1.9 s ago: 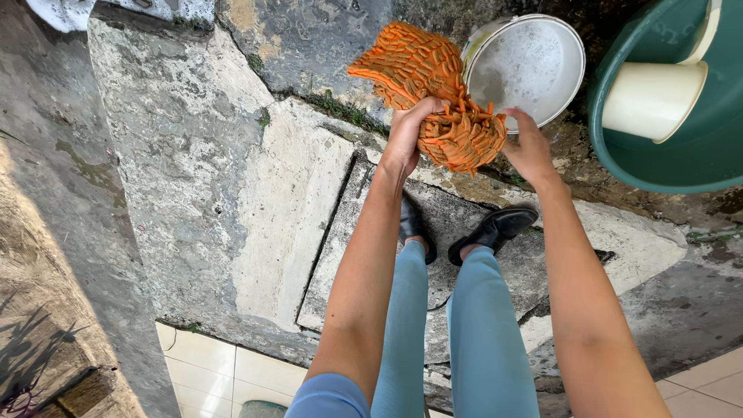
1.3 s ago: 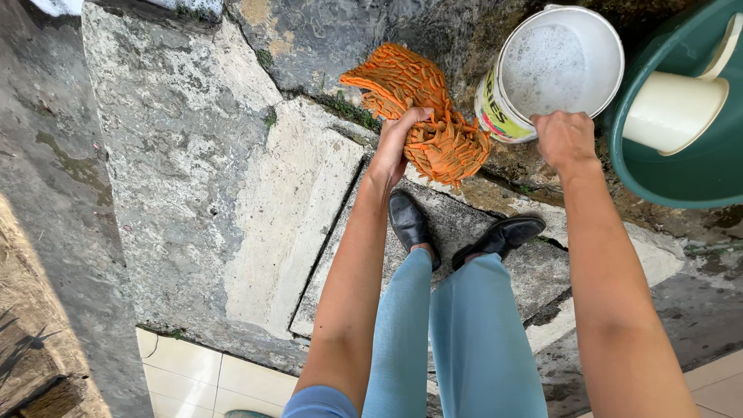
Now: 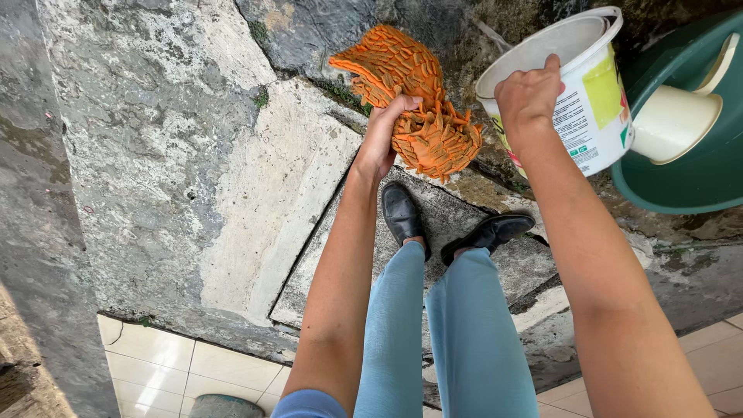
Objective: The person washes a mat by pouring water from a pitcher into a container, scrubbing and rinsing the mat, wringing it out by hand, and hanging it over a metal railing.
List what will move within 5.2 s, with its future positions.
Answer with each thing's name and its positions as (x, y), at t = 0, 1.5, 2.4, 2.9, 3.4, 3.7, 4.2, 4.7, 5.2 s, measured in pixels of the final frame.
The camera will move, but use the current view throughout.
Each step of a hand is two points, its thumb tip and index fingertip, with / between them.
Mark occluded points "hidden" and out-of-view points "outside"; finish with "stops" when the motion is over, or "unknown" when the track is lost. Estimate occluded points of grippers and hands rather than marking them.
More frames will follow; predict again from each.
orange shaggy mat with dark dotted backing: (409, 102) (549, 55) stops
white plastic paint bucket: (560, 99) (579, 64) stops
cream plastic water dipper: (673, 123) (673, 123) (613, 130) (592, 138) (639, 129) (632, 122) (700, 127) (641, 101) (705, 135)
left hand: (416, 104)/(424, 103) (527, 139)/(514, 105) (574, 162)/(578, 127) (556, 169)/(577, 127) (564, 163)/(577, 127) (574, 120)/(603, 83) (515, 89)/(525, 51) (508, 66)/(502, 48) (522, 66)/(526, 28)
right hand: (534, 113)/(530, 112) (594, 138)/(602, 125) (619, 142)/(673, 137) (626, 132)/(637, 134) (614, 165)/(635, 160) (590, 131)/(619, 125) (608, 178)/(624, 174) (535, 173)/(552, 164) (630, 169)/(658, 148)

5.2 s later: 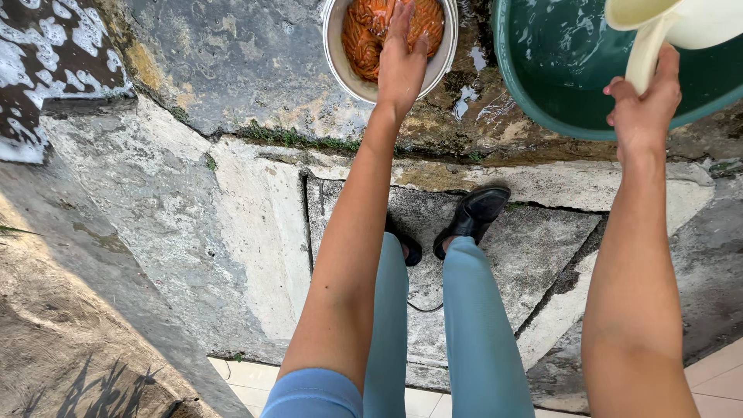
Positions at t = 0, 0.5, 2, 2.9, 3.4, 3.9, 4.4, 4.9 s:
cream plastic water dipper: (673, 16) (579, 16) (410, 64) (598, 40) (567, 56) (550, 48) (448, 45) (652, 51)
left hand: (421, 38)/(407, 1) (442, 54)/(423, 26) (401, 129)/(317, 60) (490, 102)/(432, 21) (453, 83)/(423, 27) (410, 94)/(380, 51) (398, 95)/(373, 54) (403, 91)/(380, 50)
right hand: (619, 89)/(646, 49) (565, 82)/(577, 45) (422, 20)/(420, 7) (577, 131)/(589, 75) (553, 86)/(571, 44) (527, 152)/(541, 95) (469, 161)/(460, 119) (601, 90)/(618, 54)

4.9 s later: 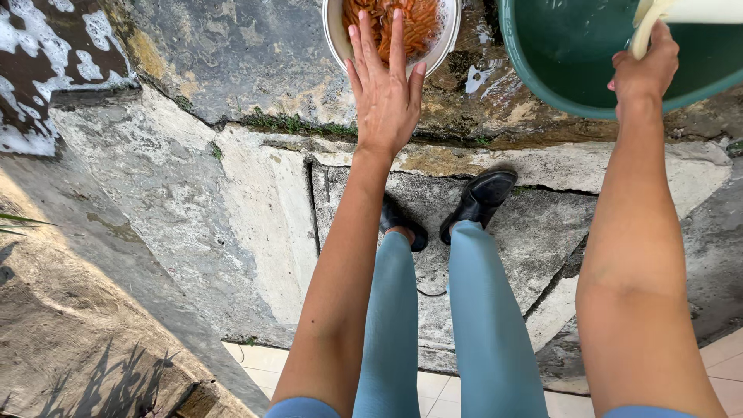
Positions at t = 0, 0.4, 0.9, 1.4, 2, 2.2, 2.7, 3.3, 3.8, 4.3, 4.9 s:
cream plastic water dipper: (691, 9) outside (543, 5) outside outside outside outside outside outside outside outside
large green plastic basin: (621, 44) (621, 44) (621, 44) (621, 44) (657, 16) (681, 13) (714, 10) (648, 28) (674, 2) stops
left hand: (420, 60)/(396, 14) (416, 67)/(394, 21) (408, 73)/(384, 30) (409, 73)/(394, 40) (520, 57)/(470, 12) (533, 37)/outside (575, 15)/outside (496, 57)/(474, 8) (447, 41)/(444, 18) (432, 23)/(427, 16) (430, 46)/(417, 5)
right hand: (632, 56)/(652, 15) (570, 57)/(581, 7) (513, 142)/(526, 91) (532, 133)/(533, 91) (641, 90)/(661, 37) (704, 66)/(713, 15) (712, 69)/(716, 26) (626, 148)/(619, 82) (574, 165)/(579, 102) (505, 153)/(496, 108) (589, 31)/outside

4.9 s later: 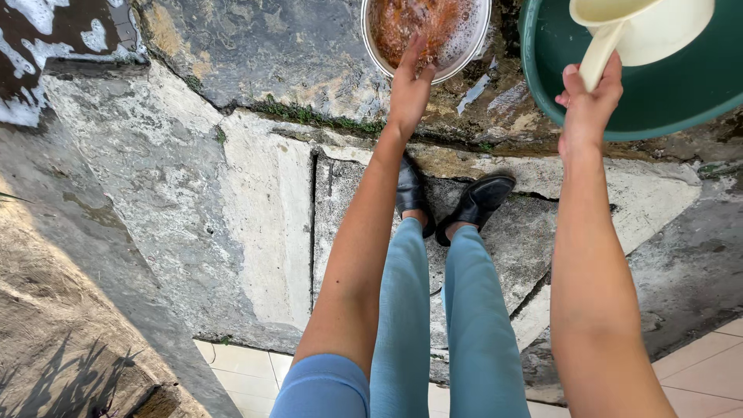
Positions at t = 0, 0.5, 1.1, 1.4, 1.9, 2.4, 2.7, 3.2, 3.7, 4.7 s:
orange shaggy mat with dark dotted backing: (418, 26) (418, 26) (452, 12) (407, 30) (416, 66) (417, 50) (423, 22) (414, 21) (431, 42) (368, 84)
cream plastic water dipper: (644, 23) (585, 8) stops
left hand: (431, 67)/(422, 30) (405, 83)/(405, 47) (398, 85)/(400, 51) (402, 76)/(396, 50) (408, 64)/(403, 61) (452, 125)/(460, 95) (433, 123)/(424, 71) (432, 76)/(415, 48) (402, 67)/(399, 29) (427, 82)/(446, 44)
right hand: (567, 71)/(602, 39) (459, 60)/(438, 42) (460, 66)/(452, 63) (460, 64)/(438, 53) (499, 92)/(466, 81) (474, 1)/outside (494, 14)/outside (455, 68)/outside (463, 46)/(444, 26) (504, 109)/(501, 90)

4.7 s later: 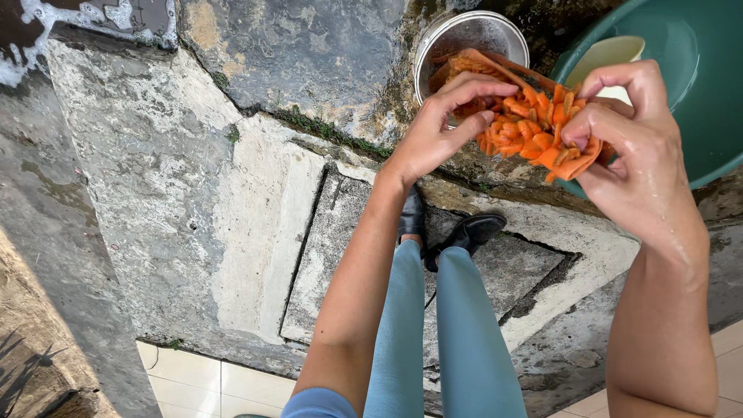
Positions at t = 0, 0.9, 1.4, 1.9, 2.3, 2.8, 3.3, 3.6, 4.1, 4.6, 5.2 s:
orange shaggy mat with dark dotted backing: (522, 116) (459, 91) (483, 157) (465, 95) (478, 106) (460, 117) (470, 120) (444, 106) (467, 135) (474, 154) (482, 132)
left hand: (485, 117)/(510, 89) (429, 120)/(427, 108) (476, 124)/(470, 125) (463, 145)/(463, 121) (441, 159)/(458, 119) (386, 97)/(467, 94) (466, 95)/(472, 92) (464, 114)/(461, 103) (467, 133)/(483, 132) (479, 184)/(484, 181) (485, 167)/(448, 107)
right hand: (562, 150)/(572, 136) (481, 125)/(473, 110) (514, 246)/(496, 244) (544, 154)/(524, 126) (499, 134)/(480, 93) (468, 159)/(483, 143) (510, 173)/(555, 138) (491, 174)/(512, 125) (552, 157)/(515, 103) (536, 82)/(529, 48) (483, 134)/(499, 71)

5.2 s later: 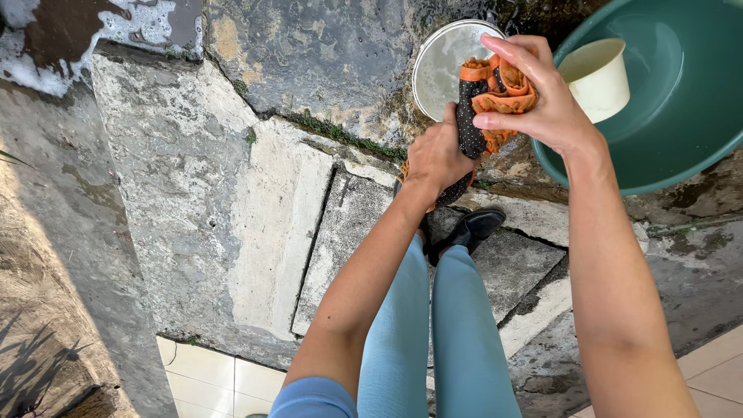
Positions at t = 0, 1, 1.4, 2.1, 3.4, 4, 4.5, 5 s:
orange shaggy mat with dark dotted backing: (478, 122) (479, 155) (503, 133) (497, 164) (356, 115) (347, 108) (337, 110) (334, 107)
white plastic paint bucket: (461, 71) (461, 71) (461, 71) (461, 71) (496, 67) (487, 97) (506, 105) (535, 93)
left hand: (484, 158)/(448, 103) (423, 119)/(463, 134) (462, 149)/(423, 139) (527, 245)/(528, 243) (329, 159)/(349, 149) (322, 147)/(344, 139) (314, 148)/(337, 141) (311, 146)/(336, 137)
right hand: (477, 120)/(490, 62) (454, 205)/(480, 197) (606, 81)/(583, 79) (480, 109)/(488, 112) (494, 125)/(485, 119) (490, 104)/(489, 109) (477, 116)/(472, 105) (475, 114)/(473, 97)

